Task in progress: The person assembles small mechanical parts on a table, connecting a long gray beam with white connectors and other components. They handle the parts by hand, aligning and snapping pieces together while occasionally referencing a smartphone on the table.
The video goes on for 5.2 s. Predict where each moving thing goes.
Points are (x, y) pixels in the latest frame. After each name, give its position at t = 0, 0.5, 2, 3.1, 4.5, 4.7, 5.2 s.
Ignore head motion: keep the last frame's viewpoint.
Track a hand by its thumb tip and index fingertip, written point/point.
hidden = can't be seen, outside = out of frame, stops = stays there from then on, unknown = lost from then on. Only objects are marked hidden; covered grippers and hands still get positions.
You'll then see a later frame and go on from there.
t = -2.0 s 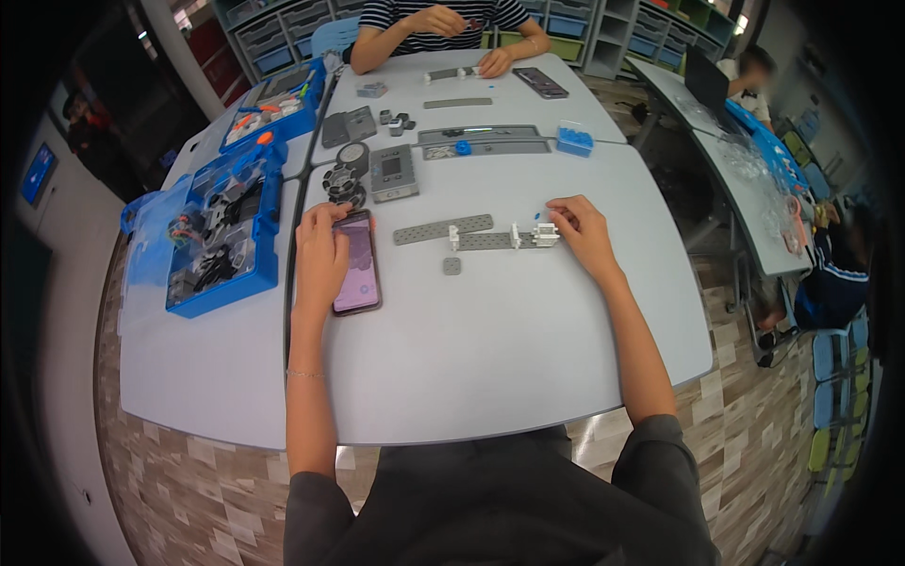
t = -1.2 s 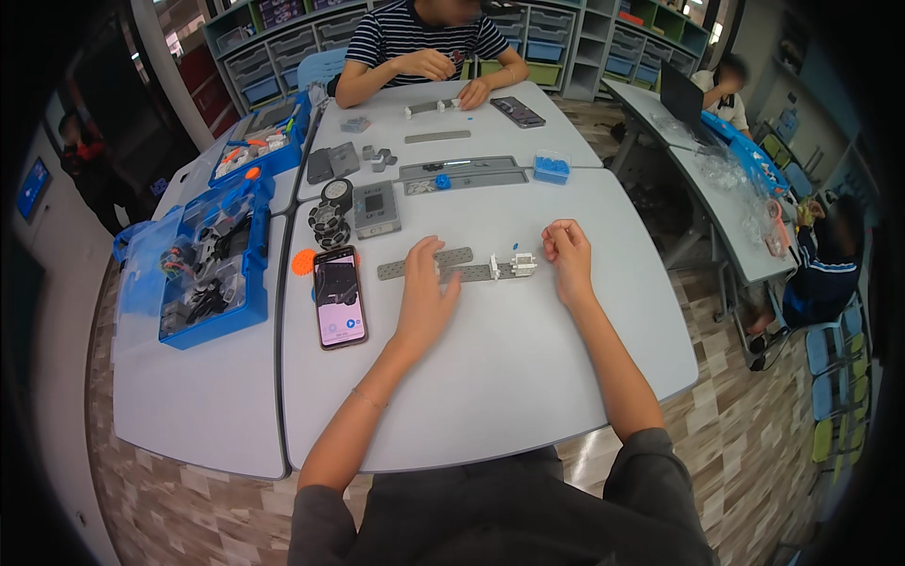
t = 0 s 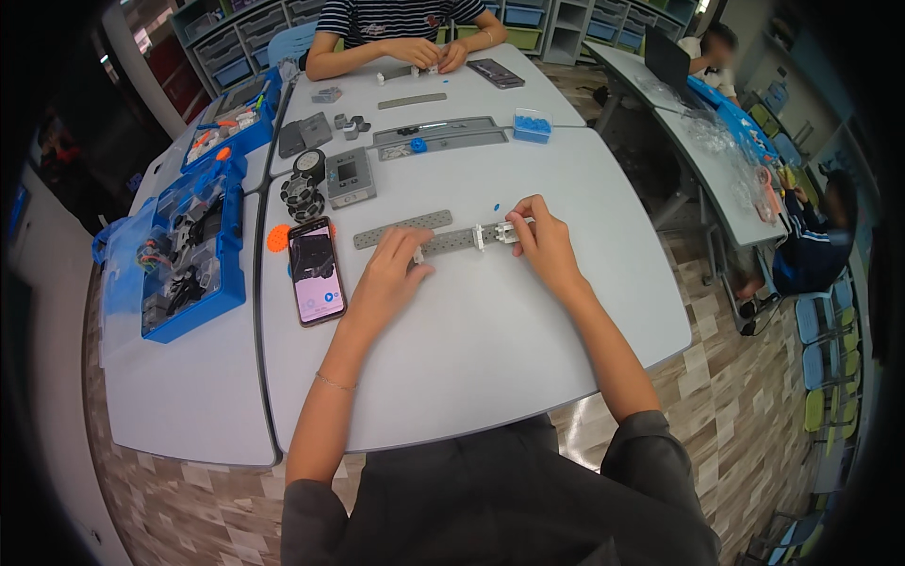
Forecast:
gray beam with white connectors: (465, 238) (465, 240) (469, 262) (478, 296) (486, 278) stops
left hand: (432, 272)/(427, 238) (432, 269)/(424, 237) (448, 279)/(443, 262) (467, 319)/(460, 281) (440, 298)/(438, 269) stops
right hand: (512, 218)/(517, 219) (513, 227)/(518, 228) (511, 244)/(515, 244) (502, 296)/(505, 284) (470, 244)/(471, 246) (470, 244)/(470, 246) (502, 225)/(492, 220)

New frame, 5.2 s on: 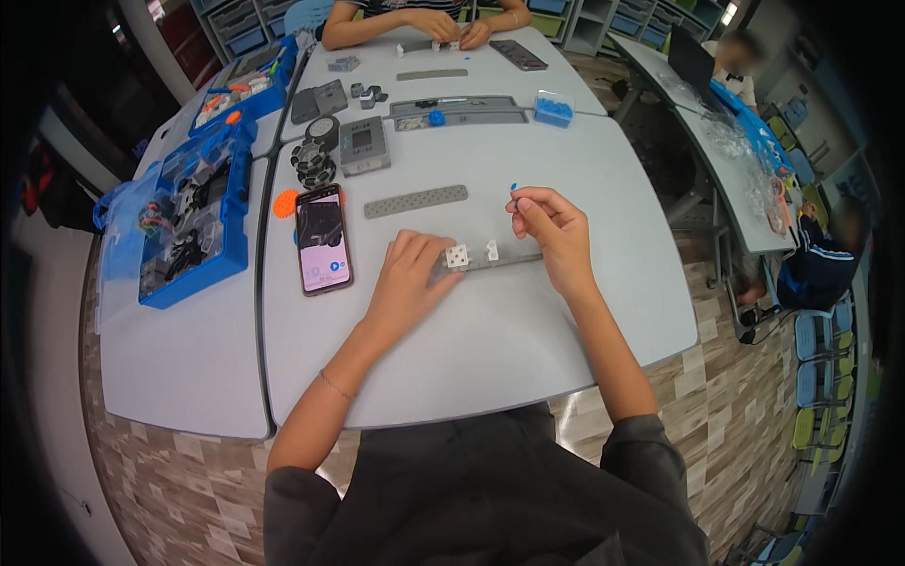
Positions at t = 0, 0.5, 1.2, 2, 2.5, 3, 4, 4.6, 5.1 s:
small blue pin: (515, 207) (533, 194) (507, 214) (476, 237) (466, 249) hidden hidden (451, 256) (453, 255)
right hand: (520, 203)/(510, 198) (542, 189)/(529, 193) (461, 255)/(466, 253) (480, 233)/(474, 232) (473, 251)/(470, 243) (463, 257)/(464, 250) (458, 269)/(457, 264) (477, 242)/(478, 235) (519, 181)/(516, 178)

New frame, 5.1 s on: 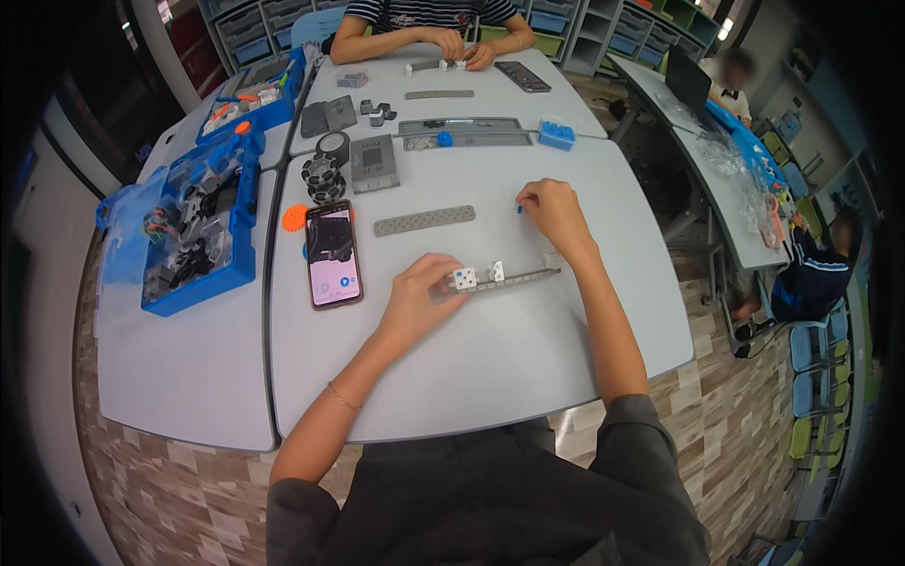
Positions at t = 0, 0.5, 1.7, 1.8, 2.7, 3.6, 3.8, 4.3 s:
gray beam with white connectors: (506, 279) (506, 280) (500, 280) (504, 280) (486, 294) (472, 285) (469, 283) (474, 274)
left hand: (462, 294)/(463, 271) (465, 295)/(465, 272) (463, 292)/(464, 262) (461, 291)/(462, 259) (528, 270)/(536, 269) (514, 274)/(516, 271) (509, 272)/(510, 265) (483, 286)/(477, 262)
right hand: (523, 203)/(520, 200) (513, 211)/(519, 209) (511, 263)/(515, 260) (524, 259)/(528, 257) (521, 340)/(523, 334) (527, 299)/(527, 280) (522, 291)/(517, 263) (522, 287)/(516, 270)

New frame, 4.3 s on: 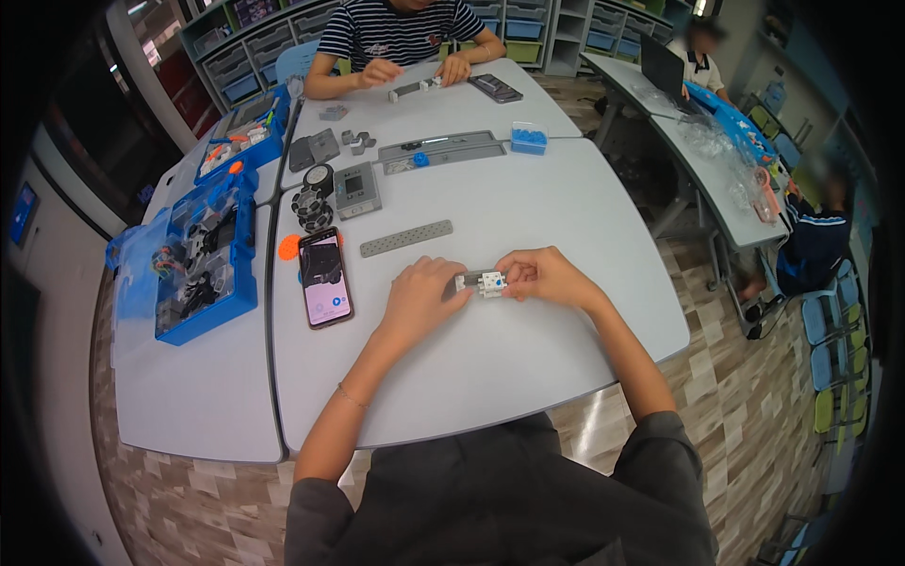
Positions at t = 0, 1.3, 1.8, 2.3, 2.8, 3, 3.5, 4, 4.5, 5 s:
plain gray perforated beam: (406, 238) (406, 238) (406, 238) (406, 238) (406, 238) (406, 238) (417, 232) (501, 206) (468, 239) (450, 288)
left hand: (467, 295)/(460, 273) (474, 297)/(467, 269) (474, 299)/(468, 269) (475, 298)/(470, 268) (474, 298)/(469, 268) (477, 298)/(470, 269) (480, 301)/(471, 271) (445, 308)/(429, 262) (432, 301)/(410, 254) (418, 323)/(414, 271)
right hand: (506, 292)/(499, 277) (493, 276)/(496, 273) (495, 272)/(493, 270) (495, 270)/(500, 269) (494, 272)/(497, 269) (472, 252)/(466, 236) (444, 237)/(438, 221) (539, 218)/(516, 223) (507, 262)/(499, 245) (489, 294)/(482, 278)

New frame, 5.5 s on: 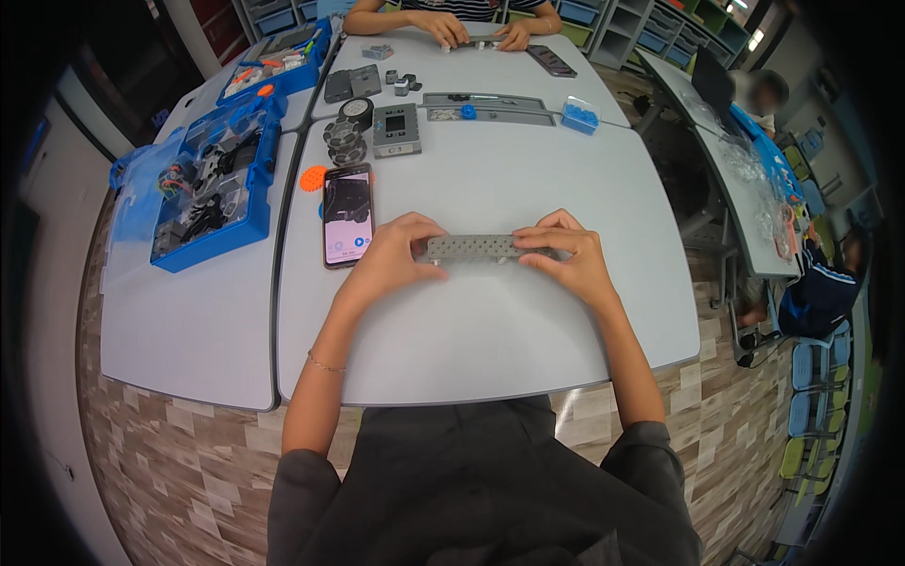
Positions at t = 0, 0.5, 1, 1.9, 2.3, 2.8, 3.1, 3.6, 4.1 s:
gray beam with white connectors: (481, 259) (481, 260) (497, 253) (495, 298) (519, 293) (526, 296) (532, 298) stops
plain gray perforated beam: (481, 246) (481, 247) (491, 239) (496, 269) (492, 276) (504, 291) (507, 296) (514, 296) hidden
left hand: (441, 280)/(443, 240) (443, 277)/(446, 238) (458, 259)/(483, 228) (519, 293)/(514, 245) (504, 250)/(517, 248) (505, 257)/(520, 258) (502, 260)/(517, 258) (508, 264)/(521, 260) unknown
right hand: (522, 262)/(518, 243) (524, 264)/(519, 246) (531, 265)/(518, 235) (532, 284)/(520, 240) (539, 258)/(528, 223) (538, 239)/(528, 229) (529, 244)/(526, 232) (529, 244)/(532, 231) (524, 245)/(537, 239)

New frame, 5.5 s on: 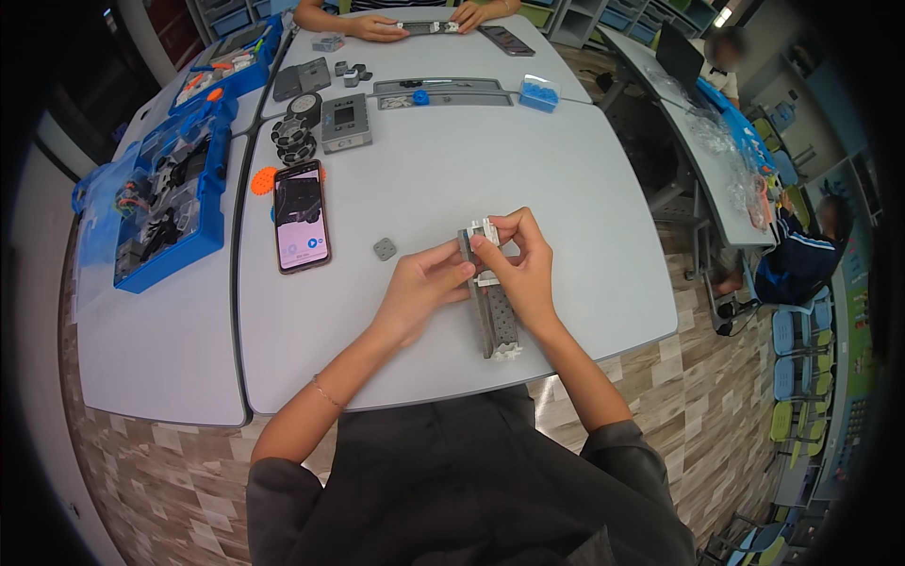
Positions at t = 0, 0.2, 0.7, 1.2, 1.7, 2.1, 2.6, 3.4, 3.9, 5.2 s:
gray beam with white connectors: (495, 290) (495, 291) (494, 298) (485, 297) (457, 310) (480, 256) (473, 237) (465, 226) (458, 215) (458, 222)
plain gray perforated beam: (477, 294) (477, 295) (473, 301) (464, 300) (442, 311) (465, 251) (467, 224) (460, 216) stops
left hand: (471, 264)/(480, 247) (471, 264)/(483, 254) (470, 271)/(472, 265) (434, 219)/(482, 230) (418, 237)/(469, 244) (443, 214)/(492, 238) (425, 206)/(460, 235) (382, 222)/(381, 196) (411, 225)/(405, 197) (414, 234)/(405, 206)
right hand: (474, 238)/(488, 230) (474, 238)/(488, 233) (470, 242)/(484, 238) (469, 235)/(480, 230) (438, 247)/(455, 240) (486, 194)/(500, 187) (511, 215)/(496, 193) (502, 226)/(496, 197) (490, 224)/(489, 196) (494, 232)/(493, 204)

